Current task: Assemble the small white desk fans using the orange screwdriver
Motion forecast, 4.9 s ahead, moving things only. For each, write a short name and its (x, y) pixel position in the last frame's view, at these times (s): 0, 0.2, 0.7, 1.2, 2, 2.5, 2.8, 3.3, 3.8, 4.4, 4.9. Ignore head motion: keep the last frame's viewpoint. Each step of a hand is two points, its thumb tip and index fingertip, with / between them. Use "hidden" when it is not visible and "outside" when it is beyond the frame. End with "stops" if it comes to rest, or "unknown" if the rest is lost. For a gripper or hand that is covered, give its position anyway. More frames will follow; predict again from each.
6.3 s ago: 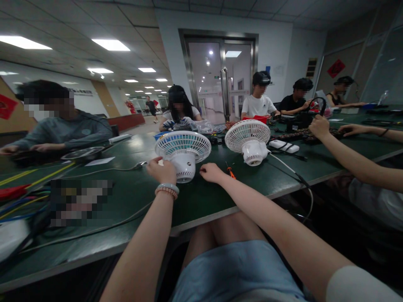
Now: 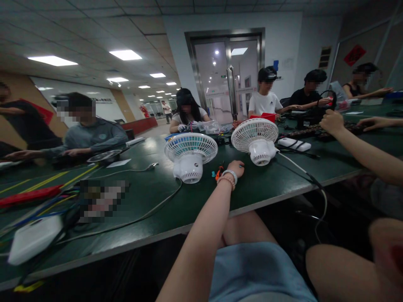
left hand: (243, 169)/(244, 165) (243, 169)/(244, 165) (241, 168)/(244, 165) (241, 169)/(245, 167) (240, 168)/(244, 167) (239, 167)/(244, 165) (239, 168)/(243, 164) (240, 166)/(244, 164) (240, 158)/(243, 155) (243, 157)/(244, 155) (242, 155)/(246, 155)
right hand: (344, 107)/(335, 117) (342, 110)/(325, 121) unknown

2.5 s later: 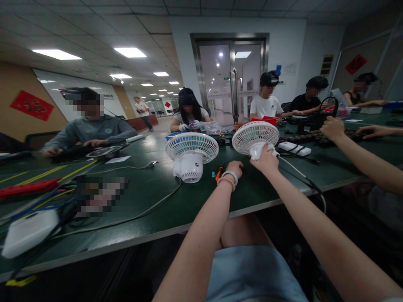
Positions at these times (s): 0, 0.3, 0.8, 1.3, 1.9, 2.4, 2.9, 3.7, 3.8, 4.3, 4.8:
left hand: (239, 169)/(244, 167) (239, 169)/(243, 166) (240, 168)/(244, 165) (240, 160)/(243, 156) (244, 158)/(245, 157) (243, 157)/(247, 157) (244, 159)/(246, 158) (245, 162)/(247, 160) stops

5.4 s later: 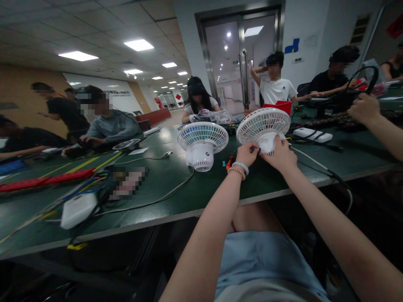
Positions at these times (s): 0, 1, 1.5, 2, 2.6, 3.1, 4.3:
left hand: (258, 150)/(259, 149) (257, 152)/(259, 144) (250, 160)/(249, 157) (247, 158)/(249, 158) (249, 155)/(251, 154) (251, 145)/(254, 143) (252, 147)/(254, 147)
right hand: (262, 153)/(278, 135) (261, 149)/(260, 141) (259, 149)/(258, 148) stops

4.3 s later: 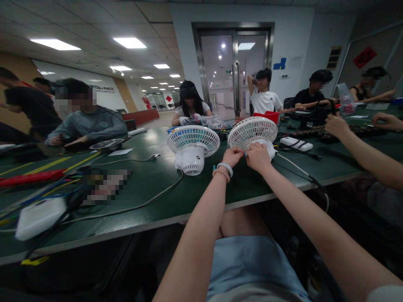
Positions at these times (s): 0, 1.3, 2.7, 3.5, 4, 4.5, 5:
left hand: (243, 154)/(244, 154) (245, 156)/(246, 156) (241, 155)/(242, 155) (223, 164)/(224, 163) (224, 163)/(226, 160) (225, 164)/(228, 162) (225, 164)/(228, 163)

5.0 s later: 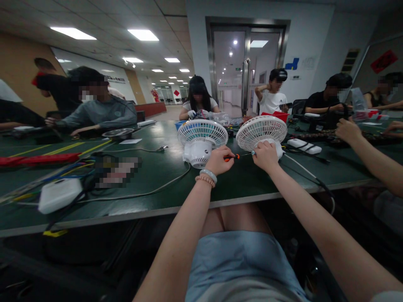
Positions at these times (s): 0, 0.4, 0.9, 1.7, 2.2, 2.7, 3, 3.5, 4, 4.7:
orange screwdriver: (234, 157) (234, 154) (232, 152) (233, 152) (233, 151) stops
left hand: (233, 159)/(236, 158) (232, 156)/(234, 154) (231, 151)/(226, 143) (222, 144)/(220, 141) (219, 148)/(220, 144) unknown

